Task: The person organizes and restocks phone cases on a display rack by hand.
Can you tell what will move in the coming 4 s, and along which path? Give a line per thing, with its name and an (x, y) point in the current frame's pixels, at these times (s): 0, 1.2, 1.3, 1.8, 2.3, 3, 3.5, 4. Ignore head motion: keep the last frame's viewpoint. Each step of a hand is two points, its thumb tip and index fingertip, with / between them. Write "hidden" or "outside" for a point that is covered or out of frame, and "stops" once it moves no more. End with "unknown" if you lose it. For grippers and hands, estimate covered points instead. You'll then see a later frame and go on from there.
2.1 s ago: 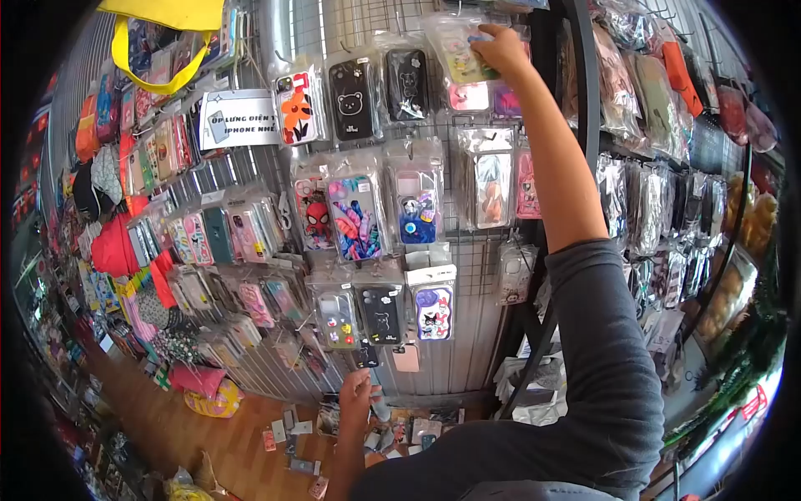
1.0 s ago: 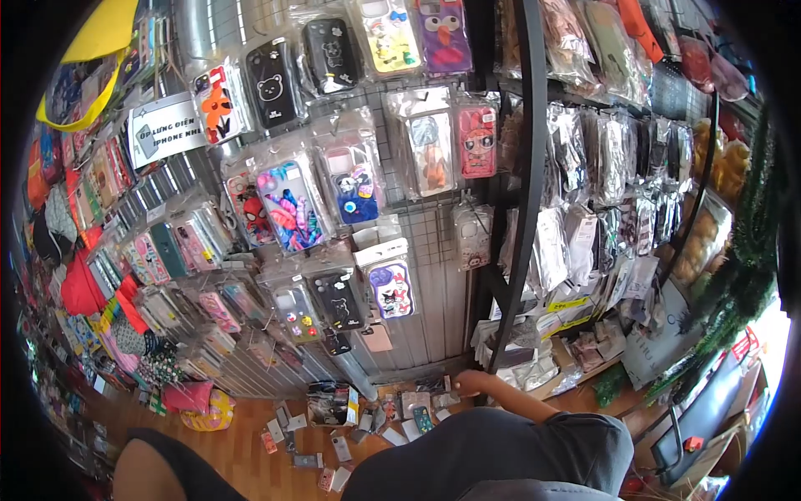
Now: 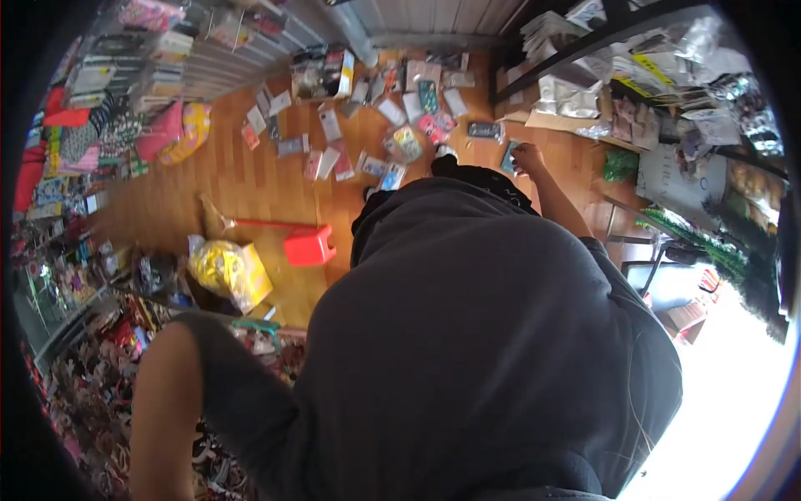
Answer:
pink and blue patterned phone case in plastic sleeve: (456, 103) (456, 103) (456, 103) (456, 103) (451, 98) (404, 142) (390, 173) (386, 179)
right hand: (509, 150)/(510, 152) (468, 184)/(470, 187) (470, 173)/(471, 176) (459, 137)/(463, 136) (444, 106)/(459, 96) (414, 153)/(412, 145) (409, 172)/(409, 171) (400, 182)/(399, 181)

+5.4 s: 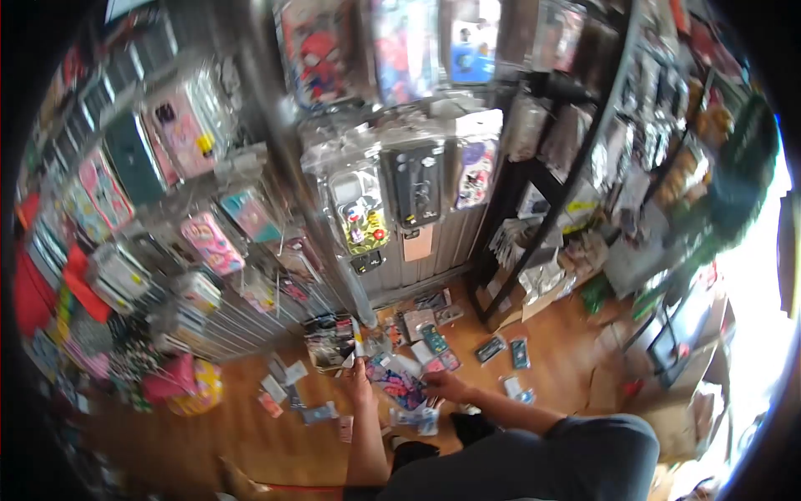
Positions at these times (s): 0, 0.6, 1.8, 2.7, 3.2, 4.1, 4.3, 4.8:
pink and blue patterned phone case in plastic sleeve: (398, 381) (395, 397) (357, 400) (477, 331) (526, 248) (537, 160) (544, 155) (543, 172)
left hand: (359, 359)/(363, 358) (349, 373)/(352, 370) (311, 385)/(309, 379) (331, 323)/(332, 323) (376, 343)/(378, 343) (375, 367)/(380, 367) (377, 362)/(382, 364) (380, 361)/(386, 362)
right hand: (423, 392)/(420, 388) (433, 393)/(426, 392) (397, 395)/(388, 386) (494, 338)/(492, 340) (540, 272)/(534, 273) (558, 191)/(550, 189) (564, 186)/(554, 184) (557, 202)/(550, 202)

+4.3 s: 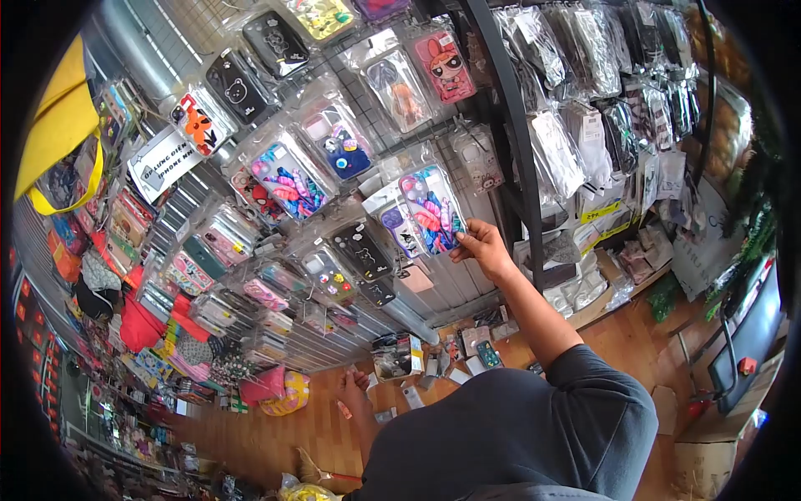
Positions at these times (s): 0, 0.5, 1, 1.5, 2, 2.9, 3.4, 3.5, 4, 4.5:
pink and blue patterned phone case in plastic sleeve: (432, 210) (440, 224) (438, 219) (437, 216) (435, 218) (437, 234) (449, 232) (450, 232) (450, 232) (462, 196)
left hand: (347, 371)/(352, 372) (353, 371)/(358, 372) (357, 378)/(362, 379) (358, 380)/(363, 381) (359, 382)/(364, 382) (364, 385)/(368, 386) (364, 381)/(369, 382) (366, 379)/(371, 381) (369, 378)/(373, 380) (371, 374)/(376, 376)
right hand: (459, 234)/(453, 233) (463, 248)/(460, 248) (463, 244)/(460, 244) (461, 241)/(458, 242) (459, 242)/(457, 244) (461, 257)/(458, 259) (471, 256)/(468, 258) (472, 256)/(470, 257) (472, 255)/(470, 257) (479, 223)/(477, 226)

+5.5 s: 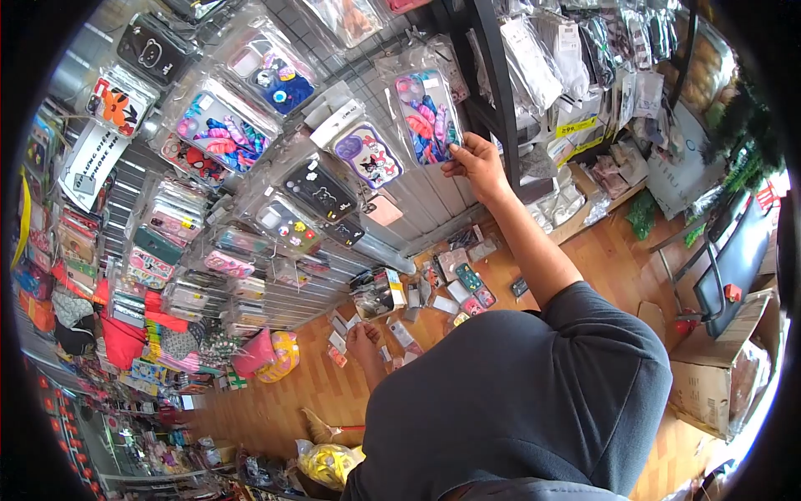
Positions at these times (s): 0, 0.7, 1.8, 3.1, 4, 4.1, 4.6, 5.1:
pink and blue patterned phone case in plastic sleeve: (428, 116) (431, 132) (453, 227) (416, 288) (413, 310) (417, 303) (434, 272) (439, 273)
left hand: (359, 324)/(363, 324) (361, 329)/(369, 332) (384, 347)/(391, 347) (399, 365)/(406, 363) (448, 350)/(452, 340) (447, 351)/(450, 341) (450, 350)/(451, 342) (466, 346)/(466, 339)
right hand: (453, 146)/(451, 151) (455, 160)/(452, 157) (475, 239)/(474, 240) (439, 289)/(437, 286) (436, 302)/(431, 292) (441, 296)/(435, 287) (460, 275)/(457, 264) (465, 273)/(461, 268)

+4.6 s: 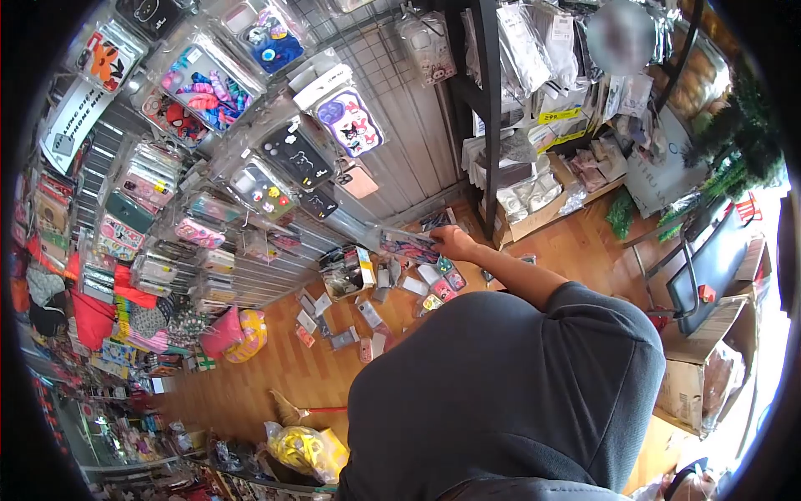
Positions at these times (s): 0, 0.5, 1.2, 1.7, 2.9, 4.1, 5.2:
pink and blue patterned phone case in plastic sleeve: (408, 245) (412, 247) (394, 275) (363, 292) (316, 374) (353, 359) (321, 362)
left hand: (423, 325)/(424, 318) (439, 322)/(439, 316) (428, 336)/(431, 330) (373, 365)/(378, 359) (308, 377)/(315, 379) (346, 372)/(355, 371) (312, 378)/(322, 376)
right hand: (434, 249)/(432, 238) (439, 249)/(435, 243) (418, 274)/(416, 266) (387, 290)/(382, 283) (325, 366)/(331, 368) (355, 340)/(355, 341) (312, 328)/(311, 329)

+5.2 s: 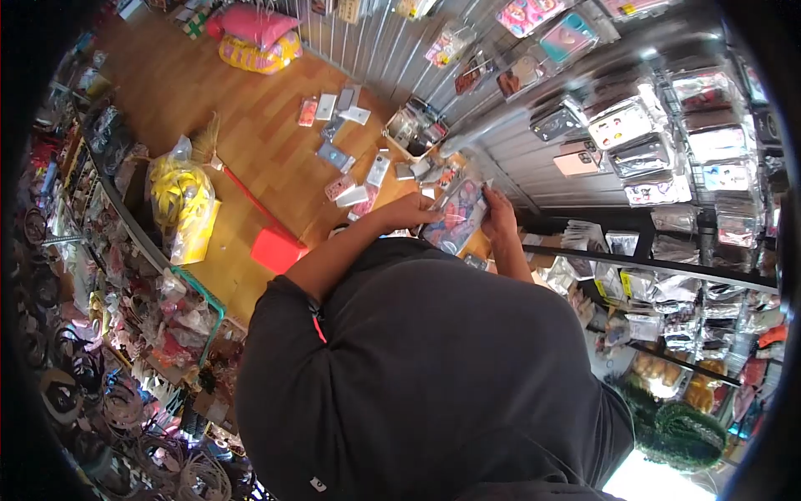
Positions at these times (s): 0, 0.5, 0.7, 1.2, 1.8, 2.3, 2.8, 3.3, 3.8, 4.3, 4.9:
pink and blue patterned phone case in plastic sleeve: (457, 215) (421, 213) (393, 228) (369, 254) (363, 261) (363, 265) (364, 270) (361, 249) (383, 201) (396, 221) (395, 226)
left hand: (441, 218)/(439, 223) (405, 215)/(400, 222) (385, 228)/(378, 235) (364, 256)/(359, 264) (354, 266)/(356, 270) (352, 271)/(355, 276) (352, 275)/(354, 280) (353, 255)/(352, 261) (371, 198)/(369, 202) (600, 294)/(612, 299) (583, 311)/(580, 313)
right hand: (486, 187)/(480, 184) (458, 183)/(452, 186) (447, 178)/(447, 180) (450, 125)/(455, 107) (464, 92)/(466, 73) (476, 88)/(476, 69) (470, 109)/(473, 92) (400, 218)/(407, 219) (384, 196)/(383, 195) (392, 220)/(396, 218) (383, 211)/(392, 211)

